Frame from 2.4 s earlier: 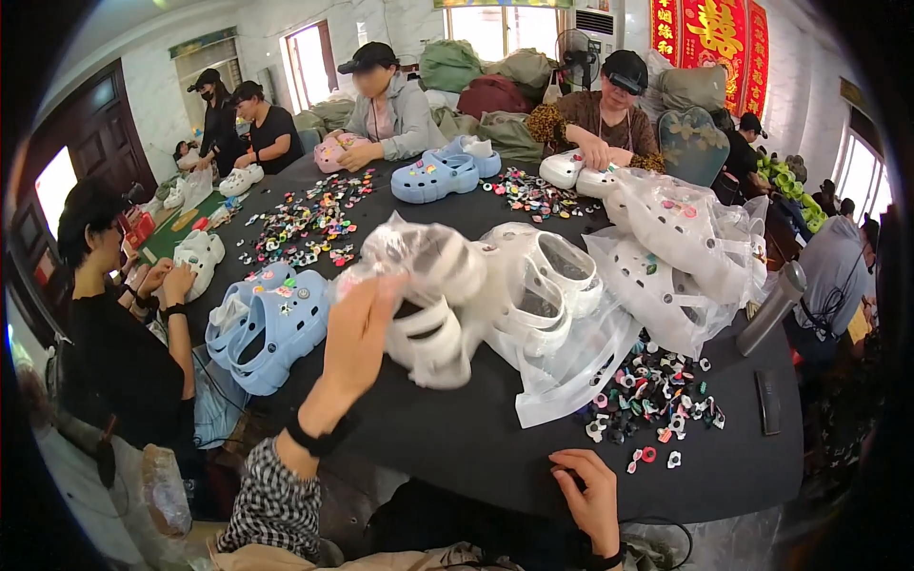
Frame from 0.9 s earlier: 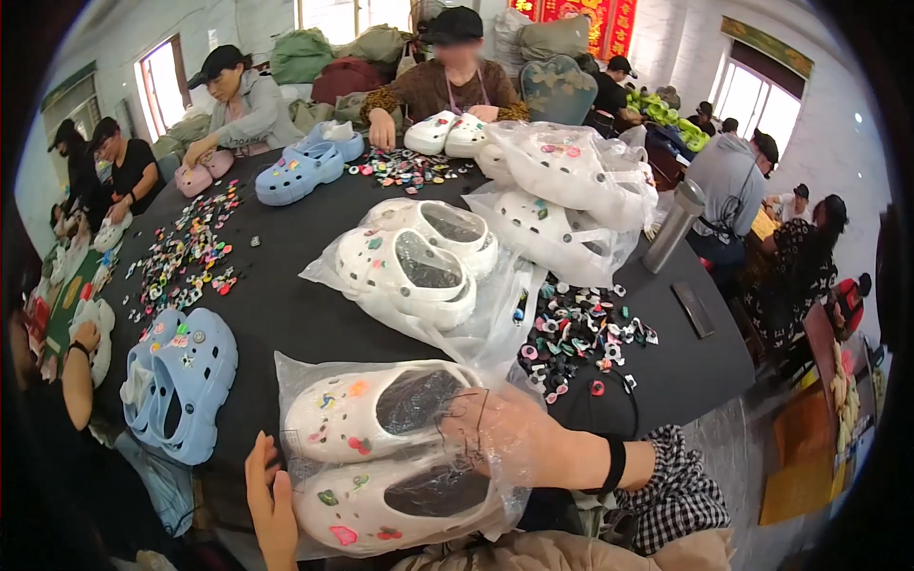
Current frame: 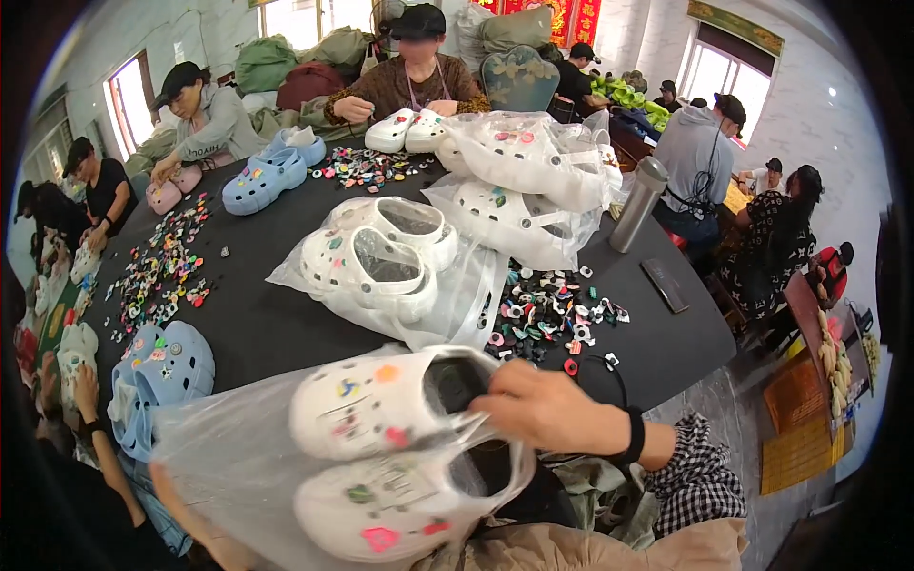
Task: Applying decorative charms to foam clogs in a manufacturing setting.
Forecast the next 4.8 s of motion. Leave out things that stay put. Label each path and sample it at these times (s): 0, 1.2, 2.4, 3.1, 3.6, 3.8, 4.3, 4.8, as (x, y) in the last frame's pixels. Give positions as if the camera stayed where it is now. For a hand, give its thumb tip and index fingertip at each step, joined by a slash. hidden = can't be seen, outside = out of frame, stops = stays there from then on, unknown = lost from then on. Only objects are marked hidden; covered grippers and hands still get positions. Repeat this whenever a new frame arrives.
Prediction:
white clog with pink bear charm: (407, 502) (306, 426) (260, 433) (260, 433) (279, 428) (277, 422) (268, 427) (281, 421)
white clog with volleyball charm: (400, 404) (385, 382) (341, 373) stops
clear plastic bag: (278, 464) hidden (397, 444) (437, 470) (361, 471) (356, 457) (342, 461) (326, 448)
right hand: (501, 423)/(481, 407) (396, 473)/(379, 448) (460, 442)/(491, 373) (461, 441)/(463, 408) (376, 464)/(357, 458) (361, 439)/(344, 426) (370, 455)/(313, 429) (389, 496)/(333, 442)

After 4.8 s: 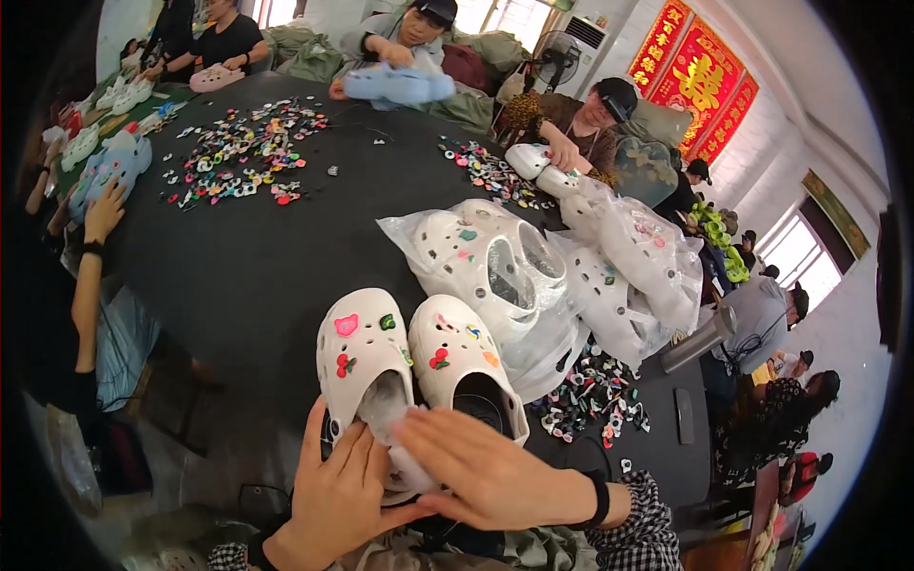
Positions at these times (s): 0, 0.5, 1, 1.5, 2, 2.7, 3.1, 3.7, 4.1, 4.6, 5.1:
white clog with pink bear charm: (367, 383) (364, 371) (386, 354) (398, 389) (400, 384) (401, 378) (401, 375) (397, 370) (395, 370) (396, 377) (373, 373)
clear plastic bag: (393, 428) (363, 421) (391, 420) (425, 418) stops
pink and teal charm: (626, 465) (626, 465) (626, 465) (626, 465) (626, 465) (620, 460) (633, 445) hidden hidden hidden hidden
orange and green charm: hidden hidden hidden hidden hidden hidden hidden hidden hidden (612, 437) (647, 435)
left hand: (435, 504)/(380, 439) (393, 488)/(362, 450) (360, 480)/(329, 424) (417, 483)/(395, 416) (424, 467)/(407, 408) (446, 467)/(438, 430) (456, 469)/(438, 432) (453, 469)/(438, 431) (452, 468)/(437, 432) (449, 478)/(436, 444) (432, 467)/(441, 448)
right hand: (425, 496)/(405, 426) (380, 450)/(369, 408) (336, 434)/(342, 406) (603, 403)/(612, 384) (683, 473)/(686, 459) (625, 460)/(621, 456) (639, 444)/(630, 441) (605, 443)/(607, 434) (611, 442)/(609, 427) (609, 439)/(615, 434) (646, 438)/(642, 425)

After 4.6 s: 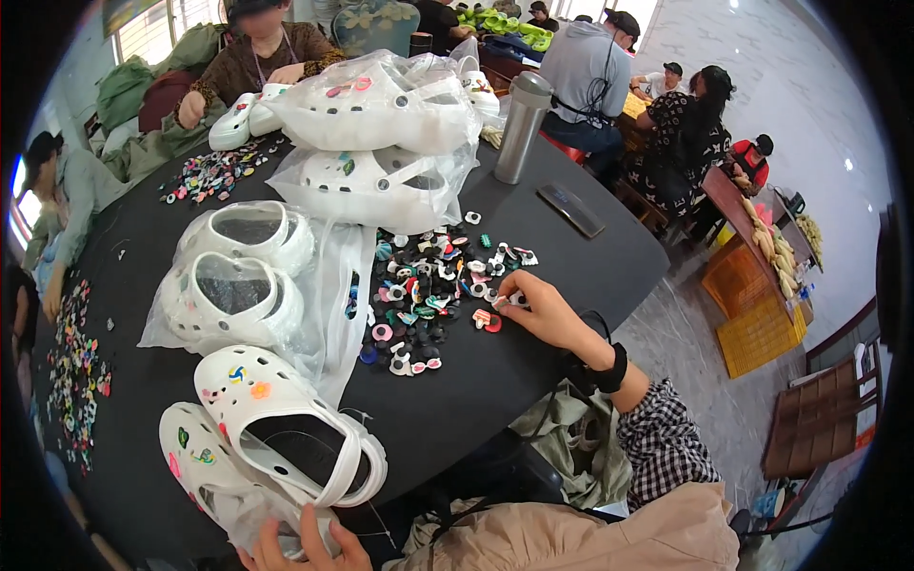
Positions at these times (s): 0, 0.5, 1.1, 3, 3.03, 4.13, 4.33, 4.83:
white clog with pink bear charm: (226, 474) (226, 475) (232, 477) (232, 493) stops
orange and green charm: (504, 301) (522, 292) (302, 354) (253, 395) (253, 396) hidden hidden (248, 392)
left hand: (337, 518)/(298, 500) (335, 503)/(316, 491) (353, 513)/(323, 506) (287, 452)/(242, 404) (285, 450)/(243, 404) (267, 442)/(249, 414) (267, 442)/(250, 416) (263, 441)/(239, 407)
right hand: (502, 306)/(505, 295) (522, 298)/(507, 286) (314, 364)/(291, 360) (258, 388)/(256, 386) (259, 391)/(257, 388) (283, 407)/(266, 397) (281, 404)/(268, 399) (276, 411)/(248, 390)

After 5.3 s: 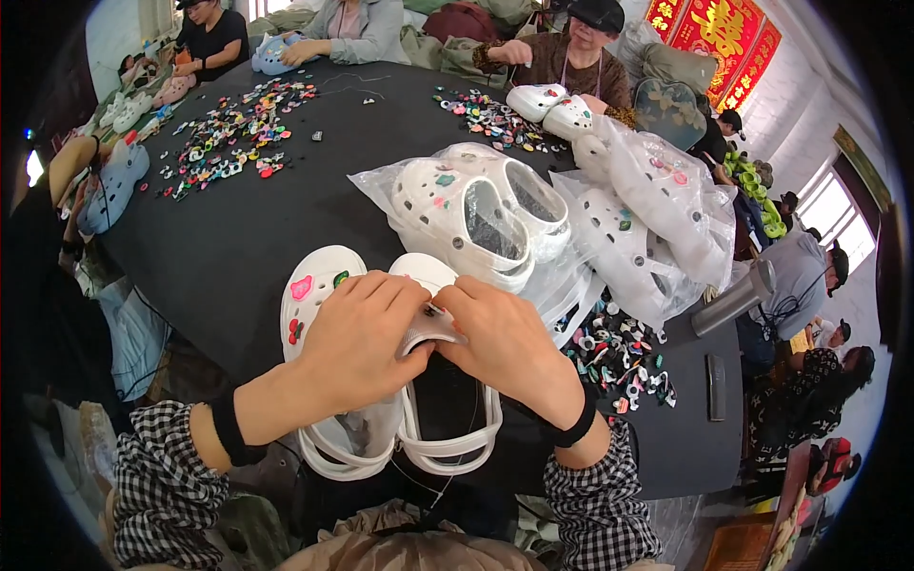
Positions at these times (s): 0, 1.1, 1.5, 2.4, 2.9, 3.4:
left hand: (421, 349)/(426, 300) (413, 349)/(420, 307) (409, 348)/(421, 309) (409, 354)/(423, 311) (406, 352)/(413, 316) (409, 357)/(408, 330)
right hand: (443, 343)/(441, 306) (438, 350)/(433, 310) (443, 347)/(439, 315) (444, 342)/(444, 326) (445, 344)/(437, 326) (440, 346)/(436, 338)

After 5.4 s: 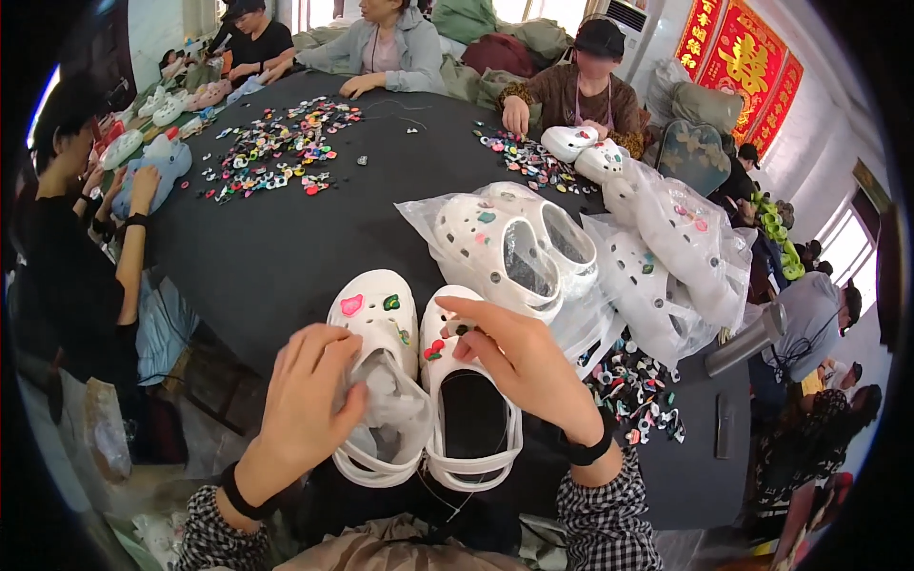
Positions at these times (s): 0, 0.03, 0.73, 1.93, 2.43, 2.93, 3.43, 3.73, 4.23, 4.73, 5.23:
pink and teal charm: hidden hidden (377, 309) hidden (368, 314) (371, 326) (374, 337) (376, 335) (379, 331) stops
left hand: (358, 393)/(353, 346) (359, 390)/(353, 343) (367, 374)/(370, 343) (380, 381)/(382, 351) (380, 378)/(379, 352) (380, 380)/(382, 354) (378, 378)/(379, 352) (383, 375)/(361, 333) (383, 369)/(360, 319) (379, 371)/(363, 316) (384, 376)/(367, 327)
right hand: (473, 336)/(442, 309) (471, 337)/(444, 311) (398, 318)/(388, 303) (379, 338)/(371, 321) (384, 314)/(380, 301) (390, 340)/(380, 324) (397, 350)/(392, 333) (394, 365)/(371, 331) (405, 348)/(382, 321) (409, 355)/(396, 325) (411, 357)/(398, 334)

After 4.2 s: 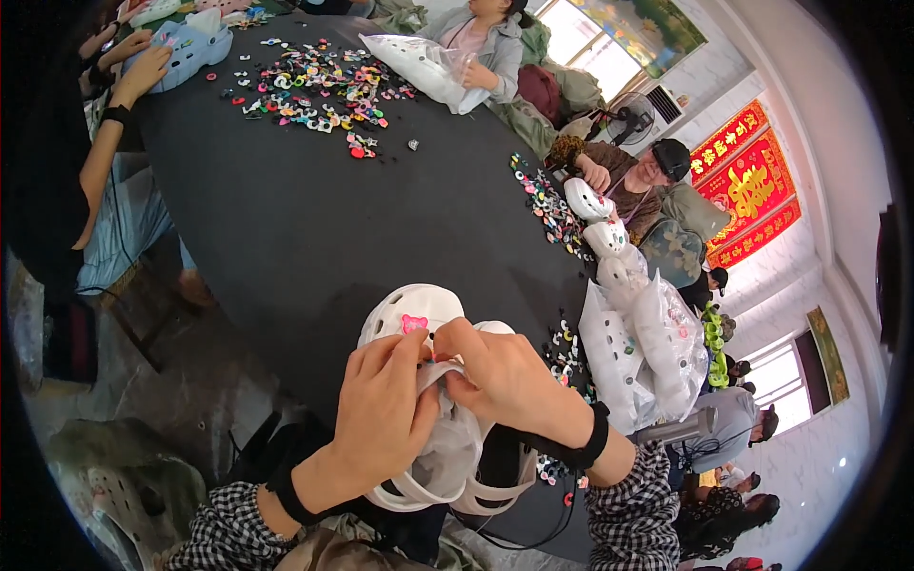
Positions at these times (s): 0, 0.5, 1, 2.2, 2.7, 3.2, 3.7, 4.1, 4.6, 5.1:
white clog with pink bear charm: (418, 393) (422, 392) (422, 393) (424, 392) (426, 390) (420, 392) (418, 392) (425, 395) (401, 432) (404, 430)
pink and teal charm: (434, 350) (438, 346) (435, 352) (439, 350) (443, 345) (432, 347) (438, 344) (442, 342) (417, 394) (416, 395)
left hand: (429, 390)/(426, 335) (422, 389)/(431, 332) (426, 396)/(432, 345) (425, 397)/(433, 349) (428, 394)/(435, 343) (424, 390)/(425, 336) (422, 387)/(423, 337) (419, 387)/(441, 332) (393, 442)/(409, 409) (400, 445)/(408, 422)
right hand: (453, 373)/(446, 342) (456, 381)/(458, 350) (457, 383)/(451, 357) (458, 383)/(450, 358) (459, 381)/(455, 342) (455, 371)/(441, 336) (445, 376)/(435, 338) (455, 377)/(454, 341) (438, 432)/(440, 393) (437, 398)/(433, 384)

